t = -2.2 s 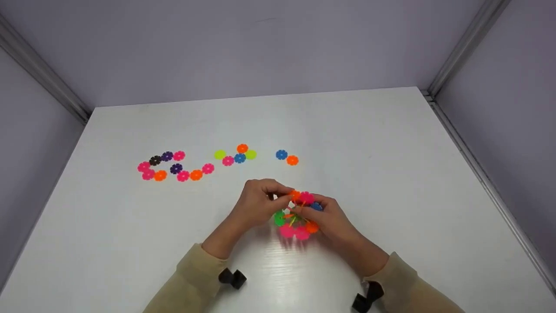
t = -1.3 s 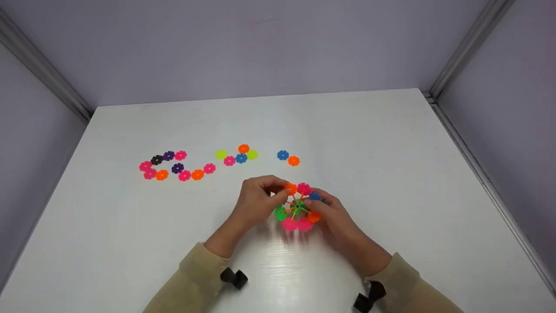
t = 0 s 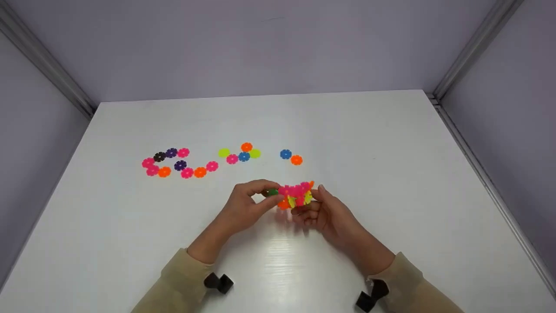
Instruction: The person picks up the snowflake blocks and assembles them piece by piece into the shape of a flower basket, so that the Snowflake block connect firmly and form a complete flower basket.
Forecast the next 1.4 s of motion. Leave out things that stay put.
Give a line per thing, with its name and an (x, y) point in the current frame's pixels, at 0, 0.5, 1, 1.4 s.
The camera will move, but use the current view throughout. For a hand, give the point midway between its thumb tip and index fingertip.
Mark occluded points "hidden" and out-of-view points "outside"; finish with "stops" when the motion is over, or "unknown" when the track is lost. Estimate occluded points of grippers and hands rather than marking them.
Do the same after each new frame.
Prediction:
multicolored snowflake block basket assembly: (294, 195) (292, 199) (295, 206) (296, 206)
orange snowflake block: (283, 204) (289, 216) (294, 226) (296, 225)

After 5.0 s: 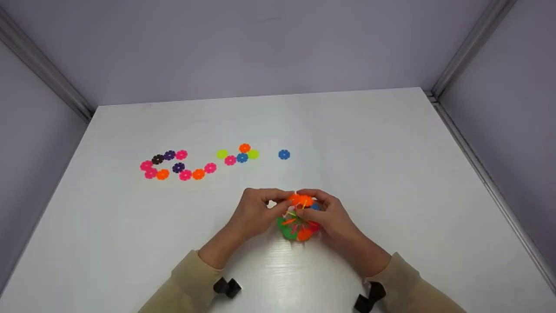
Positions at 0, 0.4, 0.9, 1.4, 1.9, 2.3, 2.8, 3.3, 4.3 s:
orange snowflake block: (304, 235) (308, 224) (311, 220) (311, 222) (311, 222) (311, 222) (309, 227) (312, 227) (316, 227)
orange snowflake block: (295, 200) (289, 191) (285, 191) (283, 195) (283, 196) (282, 197) (278, 204) (280, 208) (281, 213)
blue snowflake block: (284, 154) (284, 154) (284, 154) (284, 154) (283, 156) (279, 163) (287, 188) (291, 194) (293, 197)
left hand: (295, 197) (289, 190) (284, 180) (283, 149) (287, 152) (283, 163) (291, 186) (293, 191) (296, 195)

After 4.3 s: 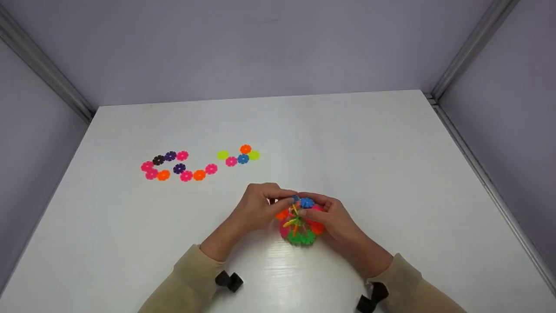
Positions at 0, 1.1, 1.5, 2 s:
multicolored snowflake block basket assembly: (300, 221) (300, 220) (301, 219) (299, 208)
orange snowflake block: (317, 229) (317, 229) (317, 229) (317, 204)
blue snowflake block: (295, 199) (296, 199) (298, 201) (289, 190)

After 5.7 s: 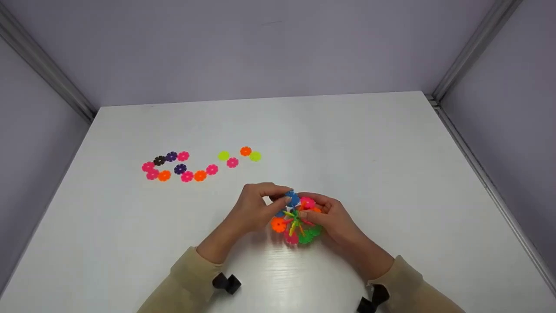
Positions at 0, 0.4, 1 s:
orange snowflake block: (315, 210) (318, 208) (313, 197)
left hand: (293, 196) (295, 195) (277, 176)

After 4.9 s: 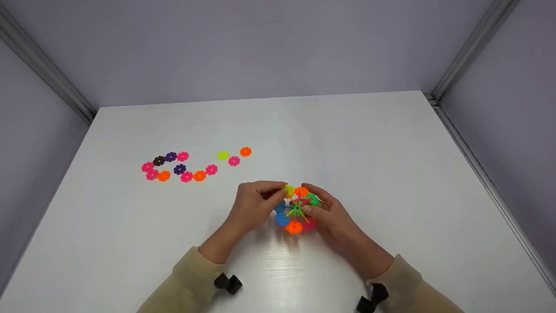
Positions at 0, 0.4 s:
left hand: (289, 188) (280, 179)

